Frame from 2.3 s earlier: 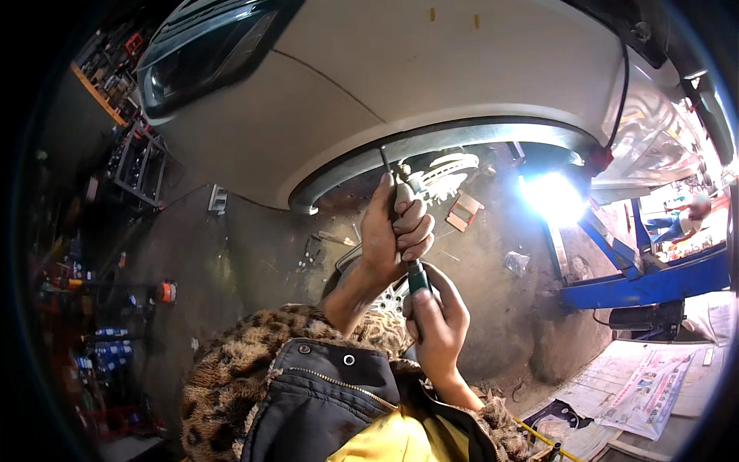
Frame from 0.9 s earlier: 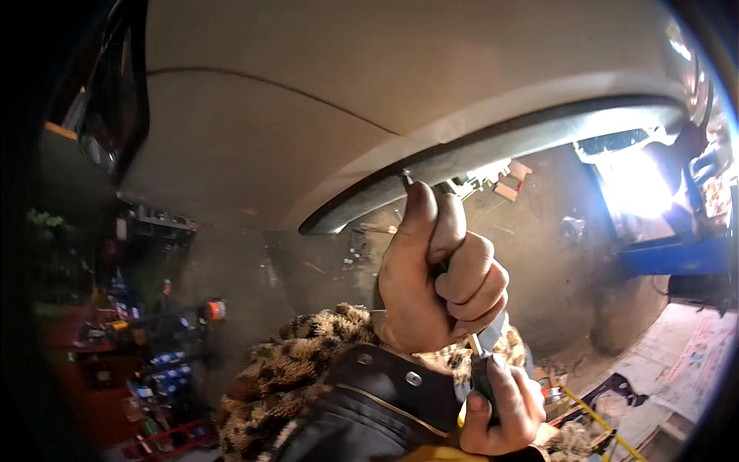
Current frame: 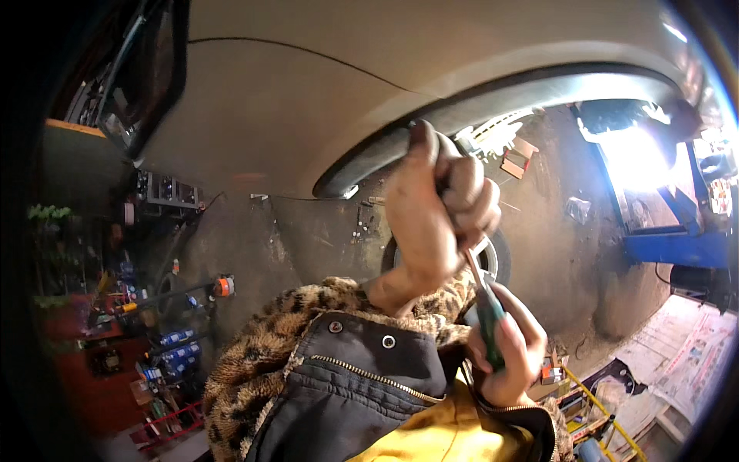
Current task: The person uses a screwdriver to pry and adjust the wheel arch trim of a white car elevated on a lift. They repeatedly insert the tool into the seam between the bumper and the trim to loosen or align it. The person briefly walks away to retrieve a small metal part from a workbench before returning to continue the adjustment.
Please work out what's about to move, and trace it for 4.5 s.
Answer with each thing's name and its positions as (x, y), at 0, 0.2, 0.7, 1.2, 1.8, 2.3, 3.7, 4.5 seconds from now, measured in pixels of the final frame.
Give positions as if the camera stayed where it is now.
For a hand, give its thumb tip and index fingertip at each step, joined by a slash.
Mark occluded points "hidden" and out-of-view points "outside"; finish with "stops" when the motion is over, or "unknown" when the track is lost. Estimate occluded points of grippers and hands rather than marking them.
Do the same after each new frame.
long screwdriver with green handle: (465, 247) (457, 237) (461, 252) (449, 254) (459, 253) (442, 269) (450, 247) (462, 242)
left hand: (415, 122)/(441, 169) (402, 105)/(421, 153) (414, 124)/(437, 174) (400, 149)/(410, 197) (412, 130)/(420, 186) (381, 139)/(398, 196) (345, 151)/(374, 167) (340, 178)/(350, 188)
right hand: (509, 321)/(488, 289) (484, 315)/(481, 269) (462, 342)/(490, 301) (461, 330)/(479, 285) (506, 316)/(475, 281) (461, 332)/(465, 305) (466, 322)/(483, 292) (480, 308)/(487, 279)

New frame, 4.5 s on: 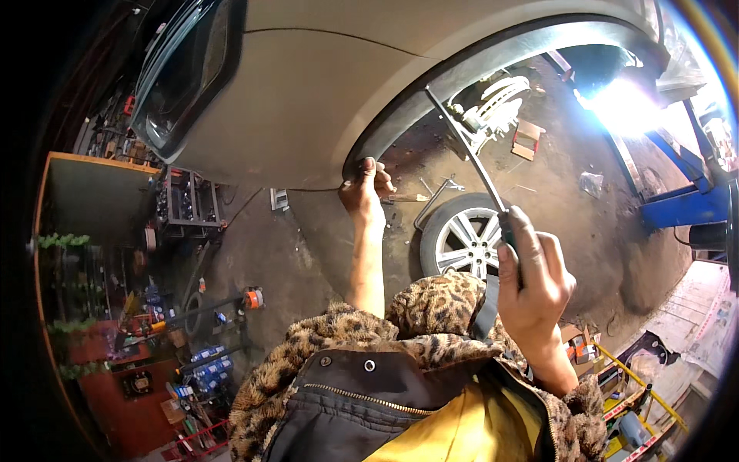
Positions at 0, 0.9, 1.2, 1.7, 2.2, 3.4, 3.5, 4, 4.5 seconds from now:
long screwdriver with green handle: (487, 185) (481, 184) (485, 177) (489, 177) (499, 174) (505, 174) (504, 174) (499, 178) (499, 183)
left hand: (367, 158)/(377, 167) (419, 106)/(444, 94) (429, 107)/(457, 101) (528, 212)/(520, 208) (540, 244)/(535, 220) (529, 252)/(536, 218) (526, 256)/(538, 219) (527, 254)/(541, 215) (531, 263)/(541, 225)
right hand: (512, 244)/(515, 216) (517, 241)/(506, 216) (526, 255)/(520, 229) (556, 255)/(519, 245) (575, 272)/(542, 245) (560, 288)/(542, 256) (548, 284)/(551, 256) (554, 298)/(547, 260) (559, 301)/(549, 264)

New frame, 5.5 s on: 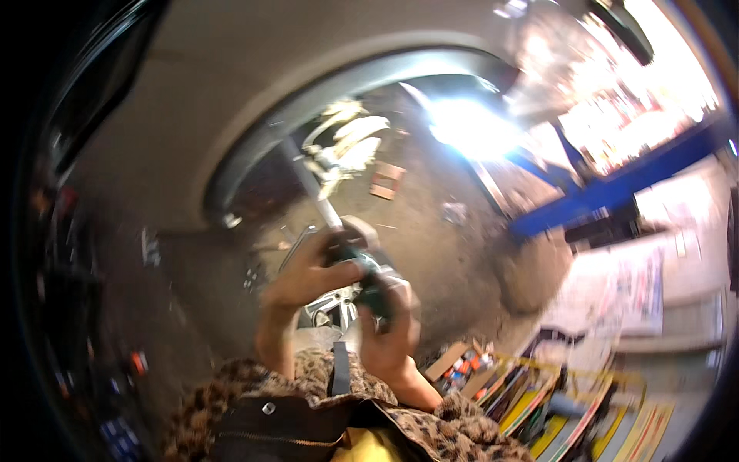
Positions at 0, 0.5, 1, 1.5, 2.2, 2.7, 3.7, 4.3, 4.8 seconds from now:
long screwdriver with green handle: (330, 217) (329, 223) (329, 224) (328, 221) (350, 227) (482, 282) hidden hidden hidden
left hand: (373, 267)/(371, 240) (360, 263)/(353, 250) (359, 262)/(356, 248) (373, 272)/(370, 250) (285, 140)/(287, 148) (535, 243)/(529, 252) (522, 238)/(519, 237) (572, 260)/(569, 257) (573, 257)/(569, 256)
right hand: (370, 302)/(379, 275) (350, 314)/(367, 288) (351, 311)/(351, 292) (359, 308)/(376, 278) (372, 303)/(380, 292) (455, 298)/(443, 291) (571, 300)/(566, 301) (605, 289)/(604, 288) (612, 248)/(610, 248)

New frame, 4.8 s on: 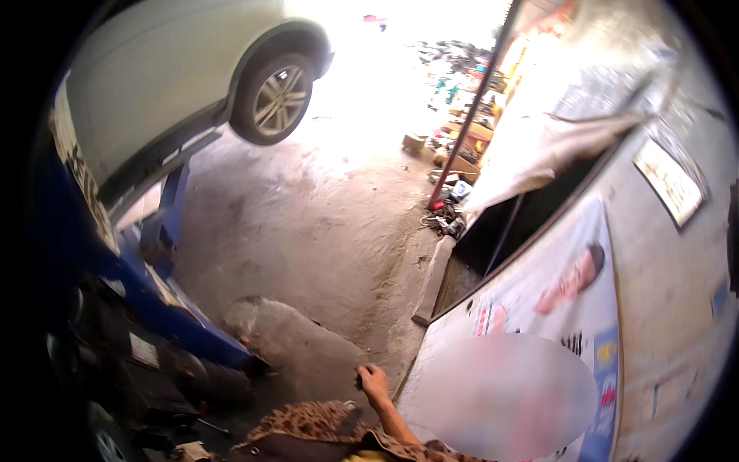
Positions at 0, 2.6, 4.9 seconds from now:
left hand: (267, 418)/(261, 418) (382, 73)/(380, 74) (388, 60)/(388, 61)
right hand: (360, 369)/(356, 370) (411, 78)/(411, 78) unknown

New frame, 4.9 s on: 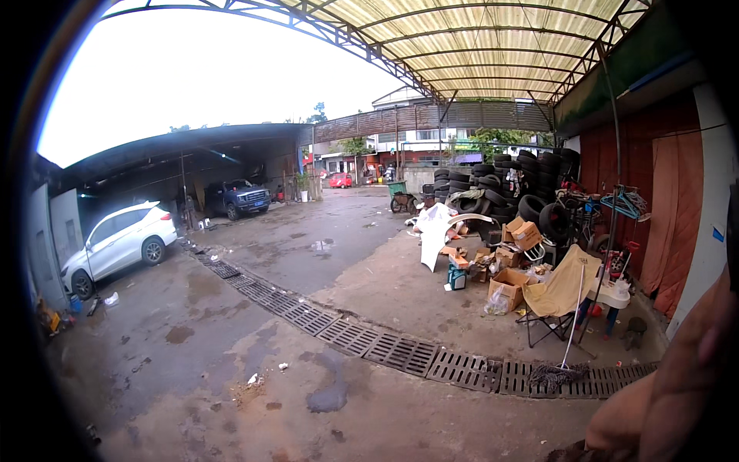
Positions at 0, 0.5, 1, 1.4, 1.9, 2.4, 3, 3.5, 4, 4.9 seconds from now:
left hand: outside (337, 414)/(336, 418) (380, 299)/(378, 302) (378, 291)/(377, 294) (384, 236)/(383, 238) (363, 252)/(363, 253) (369, 222)/(369, 223) (373, 230)/(373, 230) (388, 214)/(387, 214) (407, 217)/(406, 218)

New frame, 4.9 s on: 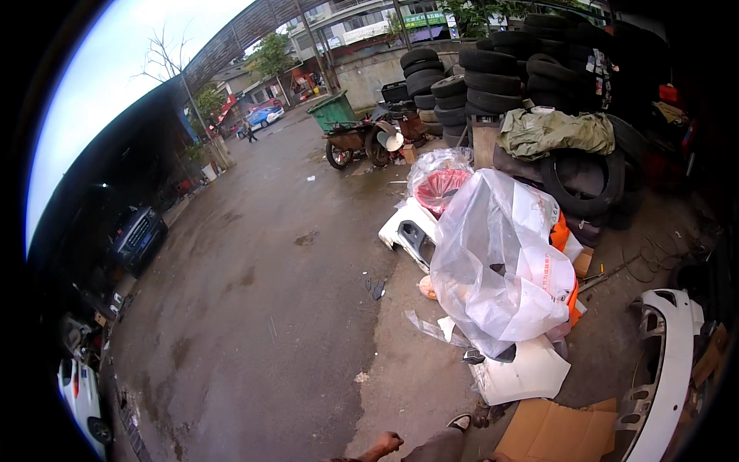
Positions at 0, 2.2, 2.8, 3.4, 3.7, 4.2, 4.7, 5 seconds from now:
long screwdriver with green handle: hidden (679, 161) (665, 140) (653, 126) (636, 127) (627, 130) (625, 122) (628, 118)
left hand: (404, 444)/(400, 445) (679, 159)/(679, 163) (664, 139)/(665, 140) (645, 122)/(647, 122) (626, 122)/(628, 122) (618, 131)/(619, 131) (619, 124)/(620, 123) (624, 120)/(626, 119)
right hand: outside (678, 159)/(680, 161) (666, 140)/(667, 140) (654, 127)/(653, 127) (643, 126)/(641, 127) (631, 135)/(630, 136) stops

